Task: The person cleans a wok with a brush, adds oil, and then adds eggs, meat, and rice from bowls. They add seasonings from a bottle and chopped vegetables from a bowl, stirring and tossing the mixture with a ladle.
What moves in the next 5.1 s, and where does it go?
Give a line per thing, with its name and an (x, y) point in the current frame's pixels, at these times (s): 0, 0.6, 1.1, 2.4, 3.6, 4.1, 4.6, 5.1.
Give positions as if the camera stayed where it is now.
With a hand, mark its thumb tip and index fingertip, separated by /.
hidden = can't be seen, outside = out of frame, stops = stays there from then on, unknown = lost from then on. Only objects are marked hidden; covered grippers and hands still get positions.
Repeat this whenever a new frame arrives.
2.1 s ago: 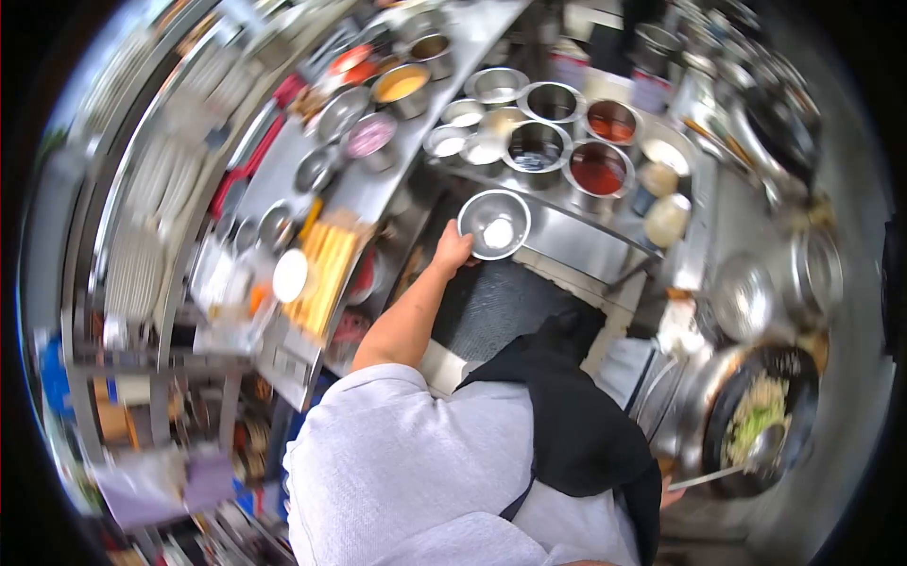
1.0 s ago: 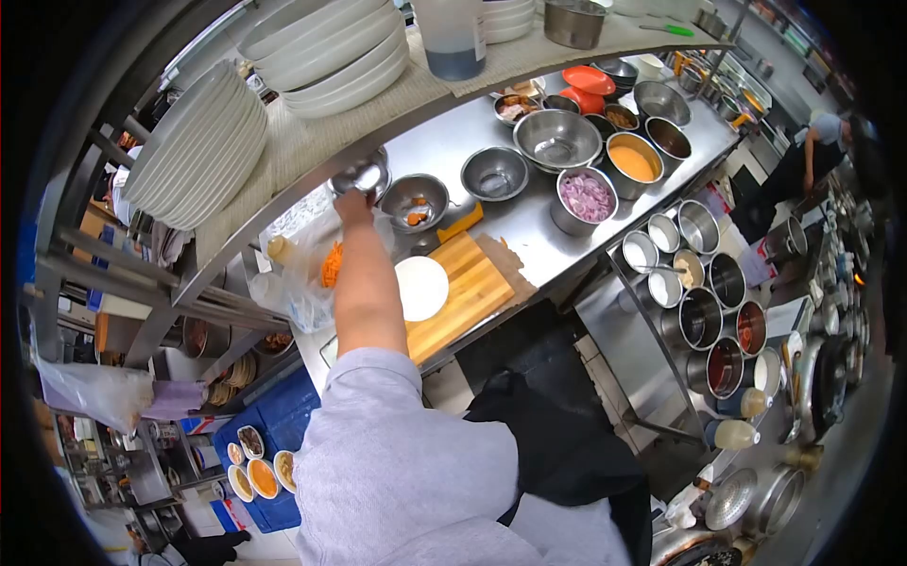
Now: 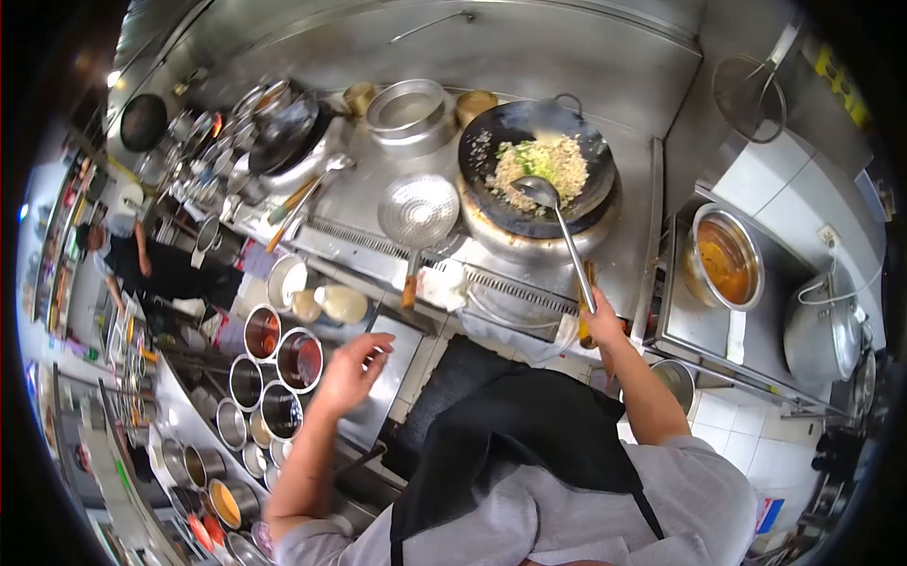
long steel ladle with wooden handle: (563, 229) (541, 171) (559, 186) (557, 214) (538, 169) (542, 194) (554, 154) (540, 168)
black wok: (537, 167) (533, 163) (520, 176) (529, 173) (535, 160) stops
white cloth: (444, 286) hidden hidden hidden (449, 279) (410, 228) (493, 223) (506, 219)
fried rice with chopped vegetables: (540, 170) (536, 171) (517, 188) (504, 187) (523, 166) (523, 163) (523, 162) (527, 169)
left hand: (382, 358)/(390, 342) (518, 210)/(514, 209) (503, 252)/(493, 253) (529, 226)/(513, 230) (460, 293)/(445, 263) (409, 220)/(417, 214) (488, 205)/(502, 220) (512, 201)/(516, 214)
right hand: (583, 311)/(591, 287) (547, 217)/(555, 186) (587, 265)/(584, 222) (603, 288)/(593, 242) (537, 211)/(537, 193) (550, 240)/(548, 219) (551, 211)/(554, 190) (546, 223)/(551, 190)

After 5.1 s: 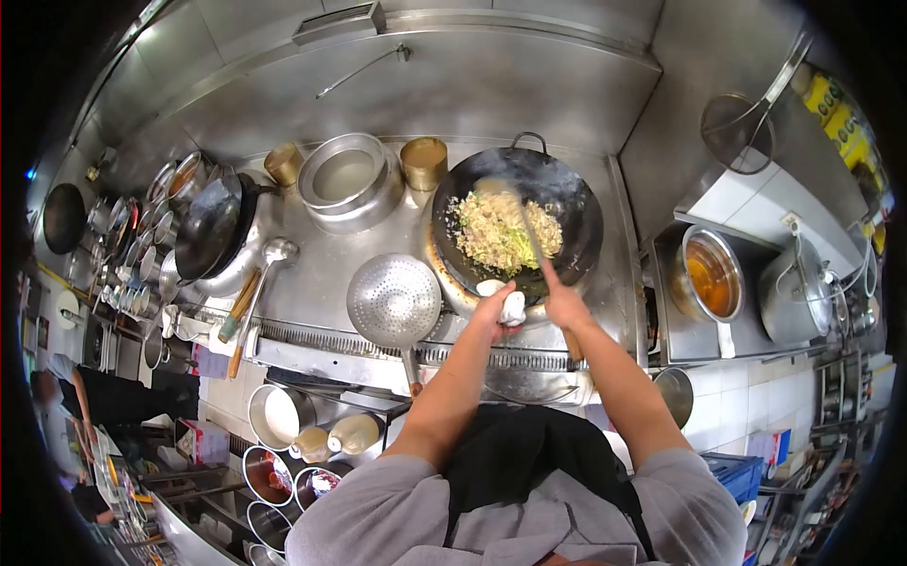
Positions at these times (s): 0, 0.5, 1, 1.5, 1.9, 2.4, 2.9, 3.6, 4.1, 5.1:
long steel ladle with wooden handle: (533, 238) (586, 271) (573, 271) (517, 255) (510, 239) (573, 338) (583, 317) (573, 294) (588, 227) (564, 263)
black wok: (516, 222) (511, 286) (516, 260) (512, 225) (512, 227) (512, 280) (511, 273) (521, 239) (522, 227) (529, 228)
white cloth: (505, 300) (484, 389) (500, 356) (505, 298) (504, 300) (507, 366) (496, 368) (506, 315) (504, 312) (418, 458)
fried rice with chopped vegetables: (505, 231) (520, 279) (528, 211) (506, 232) (505, 236) (504, 293) (516, 254) (516, 258) (526, 231) (526, 237)
left hand: (509, 282)/(515, 293) (487, 381)/(491, 379) (501, 341)/(504, 335) (509, 291)/(510, 290) (512, 285)/(514, 291) (509, 347)/(512, 343) (498, 359)/(502, 357) (510, 307)/(514, 308) (506, 297)/(513, 302) (435, 466)/(430, 451)
right hand: (552, 300)/(549, 261) (641, 356)/(622, 311) (621, 348)/(605, 307) (560, 319)/(549, 275) (552, 302)/(540, 260) (660, 410)/(635, 368) (646, 400)/(635, 353) (622, 354)/(610, 311) (576, 309)/(580, 276) (586, 317)/(573, 292)

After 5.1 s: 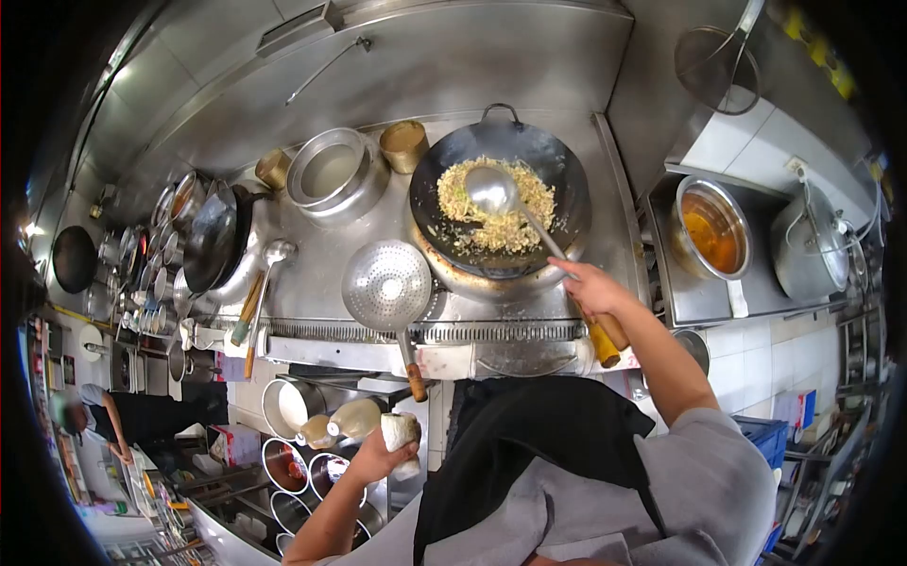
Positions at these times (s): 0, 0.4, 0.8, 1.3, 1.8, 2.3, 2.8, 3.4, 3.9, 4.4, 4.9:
long steel ladle with wooden handle: (537, 229) (559, 201) (543, 199) (515, 210) (556, 222) (543, 227) (610, 216) (602, 183) (494, 313) (541, 290) (550, 303)
black wok: (499, 197) (499, 197) (499, 197) (495, 198) (495, 232) (490, 234) (495, 191) (491, 238) (463, 293) (460, 270) (504, 248)
white cloth: (401, 437) (438, 401) (433, 354) (492, 280) (485, 330) (484, 340) (494, 259) (493, 323) (458, 355) (448, 320) (479, 331)
fried rice with chopped vegetables: (493, 207) (497, 205) (490, 209) (491, 208) (500, 231) (495, 197) (491, 180) (481, 213) (460, 270) (493, 217) (512, 242)
left hand: (417, 445)/(414, 430) (454, 411)/(446, 389) (445, 356)/(442, 342) (480, 259)/(503, 269) (484, 318)/(490, 319) (485, 329)/(488, 324) (492, 243)/(498, 240) (497, 311)/(495, 300) (464, 342)/(469, 341) (449, 309)/(458, 309) (484, 318)/(491, 324)
right hand: (567, 283)/(551, 258) (586, 274)/(573, 247) (570, 261)/(558, 234) (536, 261)/(531, 223) (620, 295)/(594, 253) (616, 306)/(587, 266) (635, 330)/(641, 279) (617, 296)/(631, 234) (518, 329)/(514, 311) (568, 325)/(566, 293) (572, 327)/(564, 301)

